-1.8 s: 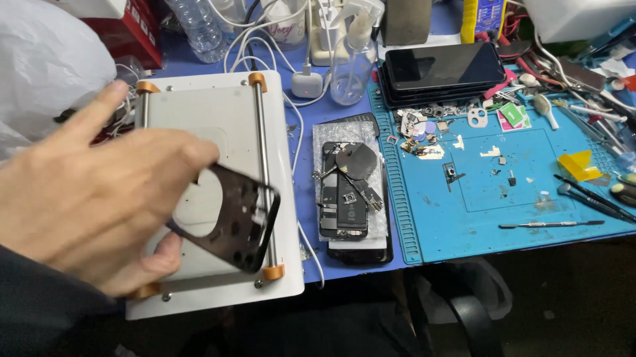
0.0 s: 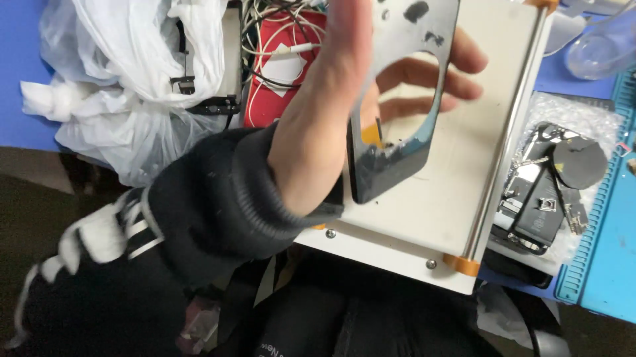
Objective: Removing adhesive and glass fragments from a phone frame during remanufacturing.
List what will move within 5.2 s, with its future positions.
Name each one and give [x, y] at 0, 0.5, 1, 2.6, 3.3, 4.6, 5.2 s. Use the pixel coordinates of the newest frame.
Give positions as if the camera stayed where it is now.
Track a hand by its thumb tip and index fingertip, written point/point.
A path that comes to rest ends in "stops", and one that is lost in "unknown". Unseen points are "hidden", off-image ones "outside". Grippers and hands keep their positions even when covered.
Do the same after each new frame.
dark phone back frame with round cutout: [405, 84] [421, 87] [446, 70] [414, 86] [425, 82] [438, 79] [412, 72]
thin metal scraper knife: hidden hidden [500, 111] [503, 118] [493, 114] [493, 118] [534, 100]
left hand: [352, 27]/[451, 15] [311, 37]/[377, 2] [282, 96]/[305, 70] [408, 42]/[445, 1] [396, 22]/[411, 44] [427, 38]/[446, 17] [382, 10]/[404, 27]

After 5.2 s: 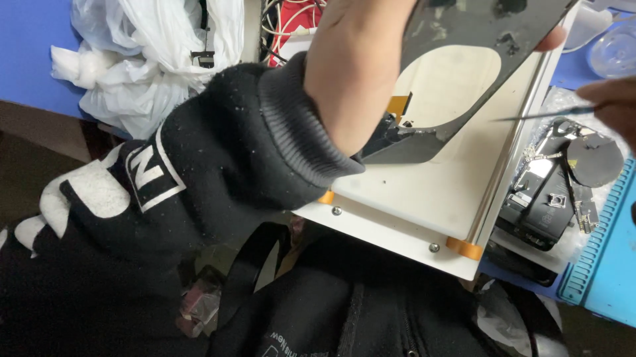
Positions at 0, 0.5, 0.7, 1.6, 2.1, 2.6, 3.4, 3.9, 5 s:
dark phone back frame with round cutout: [465, 64] [473, 60] [456, 65] [476, 69] [468, 68] [452, 66] [449, 66] [475, 74] [480, 77]
thin metal scraper knife: [561, 113] [546, 135] [544, 132] [509, 124] [508, 131] [497, 124] [497, 128] [494, 136] [498, 138]
left hand: outside/[462, 20] [488, 44]/[501, 14] [477, 26]/[502, 10] [488, 40]/[498, 10] [488, 22]/[506, 7] [464, 17]/[473, 6] [361, 68]/[366, 61] [350, 80]/[354, 72] [458, 36]/[484, 14]
right hand: [559, 122]/[553, 115] [582, 132]/[574, 123] [582, 135]/[571, 123] [550, 129]/[536, 113] [554, 128]/[539, 117] [541, 127]/[527, 111] [538, 130]/[526, 114] [533, 132]/[509, 125] [549, 122]/[524, 122]

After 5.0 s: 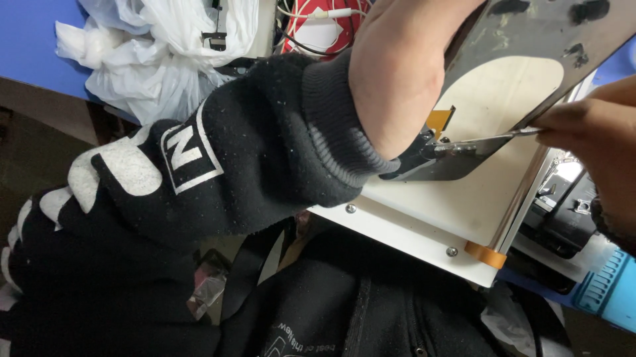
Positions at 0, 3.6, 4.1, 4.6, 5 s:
dark phone back frame with round cutout: [502, 71] hidden hidden [487, 38] [466, 43]
thin metal scraper knife: [512, 135] hidden hidden [616, 59] [579, 87]
left hand: [479, 26]/[510, 2] [354, 92]/[367, 84] [333, 86]/[346, 77] [356, 92]/[371, 86] [354, 87]/[370, 81]

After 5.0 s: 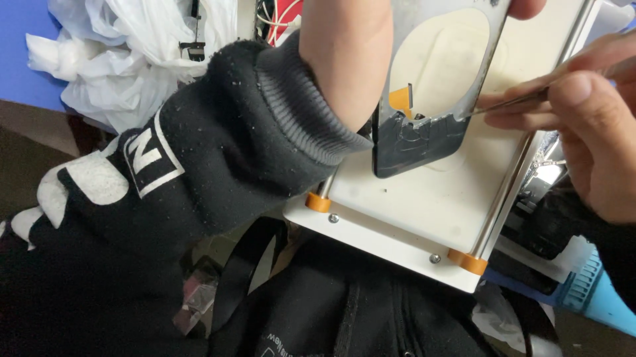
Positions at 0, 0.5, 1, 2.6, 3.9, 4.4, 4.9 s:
dark phone back frame with round cutout: [439, 55] [444, 62] [454, 68] [541, 159] [507, 48] [521, 28] [434, 56]
thin metal scraper knife: [532, 96] [525, 115] [526, 112] outside hidden hidden hidden
left hand: [337, 98]/[352, 92] [334, 93]/[349, 89] [318, 97]/[337, 95] outside outside outside outside
right hand: [577, 76]/[535, 72] [557, 102]/[507, 98] [552, 97]/[505, 87] outside outside unknown

